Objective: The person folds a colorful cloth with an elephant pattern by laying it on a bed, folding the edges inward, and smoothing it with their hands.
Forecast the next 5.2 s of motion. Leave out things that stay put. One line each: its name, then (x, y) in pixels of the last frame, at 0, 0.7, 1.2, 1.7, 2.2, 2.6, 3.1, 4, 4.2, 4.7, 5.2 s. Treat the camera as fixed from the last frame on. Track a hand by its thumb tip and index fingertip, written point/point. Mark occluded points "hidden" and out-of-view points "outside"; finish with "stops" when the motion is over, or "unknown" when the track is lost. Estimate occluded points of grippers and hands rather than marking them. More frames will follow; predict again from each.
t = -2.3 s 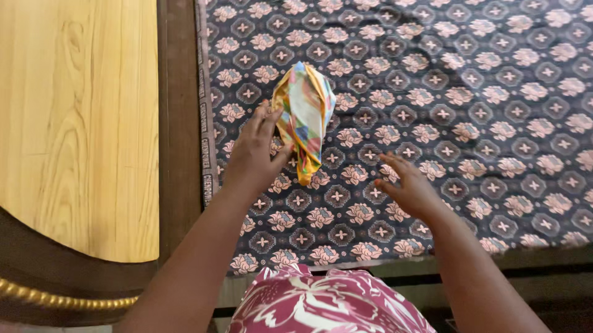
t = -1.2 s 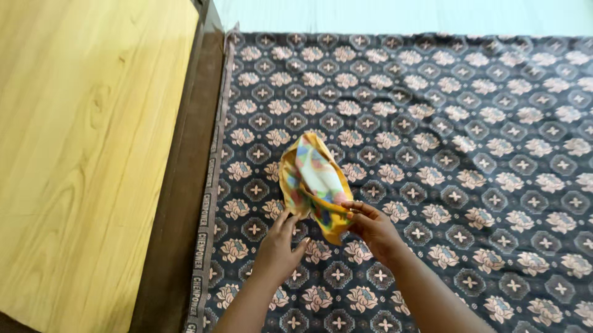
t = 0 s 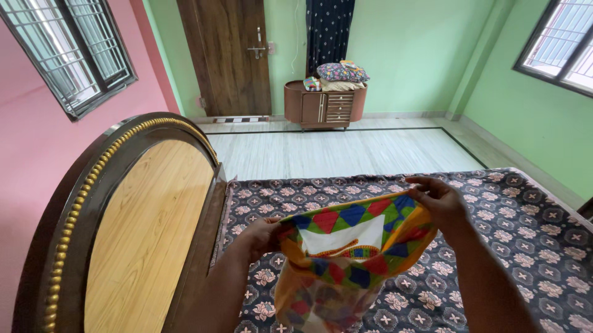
colorful elephant-print pillowcase: (341, 264) (333, 250) (415, 239) (340, 211) (356, 216) (357, 188) (370, 153) (372, 187) (364, 179) (325, 214) (349, 213)
left hand: (287, 221)/(293, 227) (364, 186)/(373, 189) (433, 163)/(441, 165) (345, 151)/(339, 141) (278, 165)/(277, 168) (345, 179)/(345, 171) (294, 186)/(305, 181) (360, 166)/(361, 161) (359, 166)/(360, 164) (342, 140)/(344, 136) (334, 160)/(329, 145)
right hand: (413, 191)/(409, 182) (349, 213)/(343, 211) (342, 204)/(335, 202) (359, 197)/(350, 197) (404, 140)/(394, 133) (383, 107)/(371, 99) (431, 76)/(431, 53) (395, 60)/(391, 59) (397, 64)/(392, 63) (373, 134)/(374, 111) (376, 125)/(367, 118)

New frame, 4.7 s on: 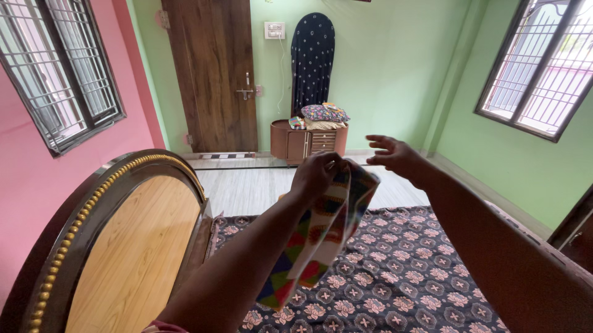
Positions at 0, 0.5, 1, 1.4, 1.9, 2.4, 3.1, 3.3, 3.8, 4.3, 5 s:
colorful elephant-print pillowcase: (324, 231) (347, 231) (366, 211) (335, 231) (318, 255) (362, 233) (354, 240) (356, 236) (333, 229) (346, 250) (341, 248)
left hand: (339, 164)/(341, 161) (332, 182)/(328, 168) (351, 195)/(345, 192) (331, 173)/(331, 171) (341, 170)/(333, 167) (336, 187)/(338, 190) (339, 193)/(338, 191) (324, 180)/(336, 182) (303, 164)/(326, 166) (317, 182)/(314, 185) (316, 176)/(322, 181)
right hand: (366, 160)/(367, 140) (369, 151)/(361, 145) (382, 150)/(371, 145) (382, 165)/(372, 162) (349, 167)/(344, 170) (389, 137)/(383, 140) (386, 142)/(376, 147) (376, 159)/(380, 154) (364, 175)/(361, 174) (385, 144)/(379, 144) (386, 164)/(384, 160)

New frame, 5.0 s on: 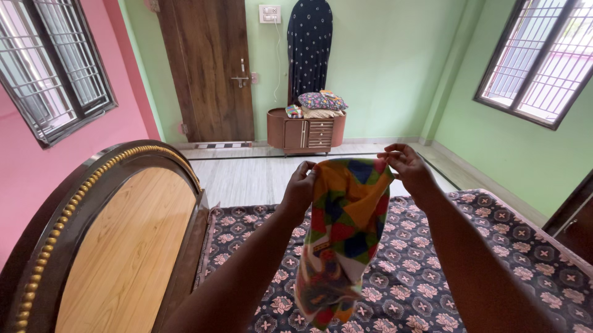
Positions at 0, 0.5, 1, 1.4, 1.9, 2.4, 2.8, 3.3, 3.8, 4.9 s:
colorful elephant-print pillowcase: (341, 240) (314, 245) (325, 250) (339, 268) (330, 249) (308, 243) (316, 243) (343, 261) (328, 259) (335, 249)
left hand: (316, 167)/(323, 172) (309, 159)/(319, 160) (312, 177)/(304, 178) (354, 181)/(346, 176) (327, 145)/(331, 147) (278, 113)/(285, 117) (260, 121)/(271, 126) (347, 201)/(333, 194) (335, 193)/(340, 193) (314, 179)/(318, 178)
right hand: (389, 157)/(387, 152) (352, 193)/(346, 190) (365, 162)/(361, 162) (351, 172)/(350, 168) (353, 192)/(347, 190) (372, 229)/(361, 220) (383, 202)/(382, 194) (371, 186)/(365, 170) (358, 194)/(355, 171) (381, 173)/(374, 172)

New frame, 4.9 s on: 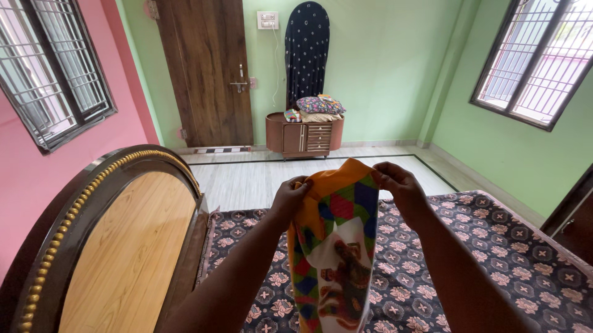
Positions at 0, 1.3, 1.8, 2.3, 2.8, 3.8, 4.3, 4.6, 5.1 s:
colorful elephant-print pillowcase: (334, 252) (314, 271) (335, 272) (338, 264) (325, 233) (301, 279) (310, 250) (332, 214) (361, 219)
left hand: (311, 182)/(316, 182) (338, 192)/(335, 187) (267, 165)/(256, 178) (258, 168)/(250, 168) (254, 154)/(251, 155) (326, 165)/(325, 161) (321, 211)/(310, 192) (305, 253)/(303, 249) (248, 249)/(247, 252)
right hand: (377, 175)/(370, 174) (351, 196)/(347, 188) (428, 170)/(423, 169) (433, 164)/(434, 163) (425, 167)/(425, 168) (346, 185)/(341, 173) (330, 148)/(328, 148) (350, 103)/(347, 102) (488, 71)/(488, 74)

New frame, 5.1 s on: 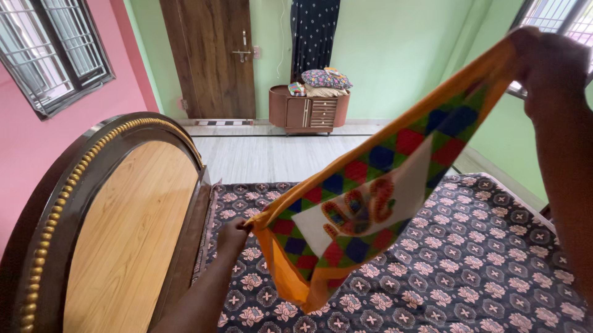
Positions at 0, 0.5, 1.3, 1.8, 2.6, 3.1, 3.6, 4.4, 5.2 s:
colorful elephant-print pillowcase: (366, 199) (366, 227) (312, 252) (371, 234) (334, 247) (337, 246) (363, 230) (329, 195) (382, 234)
left hand: (251, 225)/(249, 228) (279, 165)/(279, 164) (340, 183)/(337, 174) (305, 243)/(304, 235) (255, 154)/(254, 157) (266, 170)/(260, 162) (350, 202)/(345, 199) (294, 216)/(284, 213) (262, 261)/(263, 266)
right hand: (517, 45)/(516, 48) (468, 122)/(468, 122) (365, 155)/(358, 151) (430, 114)/(422, 114) (443, 156)/(436, 157) (404, 144)/(398, 149) (377, 131)/(369, 130) (366, 107)/(358, 97) (499, 101)/(494, 96)

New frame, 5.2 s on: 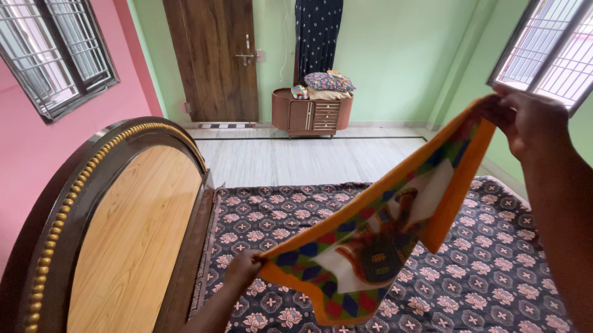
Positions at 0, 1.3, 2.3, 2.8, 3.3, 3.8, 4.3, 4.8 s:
colorful elephant-print pillowcase: (385, 231) (328, 270) (317, 278) outside outside outside (343, 332) (341, 308)
left hand: (264, 258)/(265, 263) (225, 217)/(227, 218) (203, 308)/(206, 306) outside outside outside (225, 302)/(228, 306) (232, 288)/(232, 290)
right hand: (505, 98)/(500, 92) (438, 221)/(431, 222) (437, 296)/(431, 295) outside outside outside (462, 302)/(460, 303) (429, 263)/(434, 263)

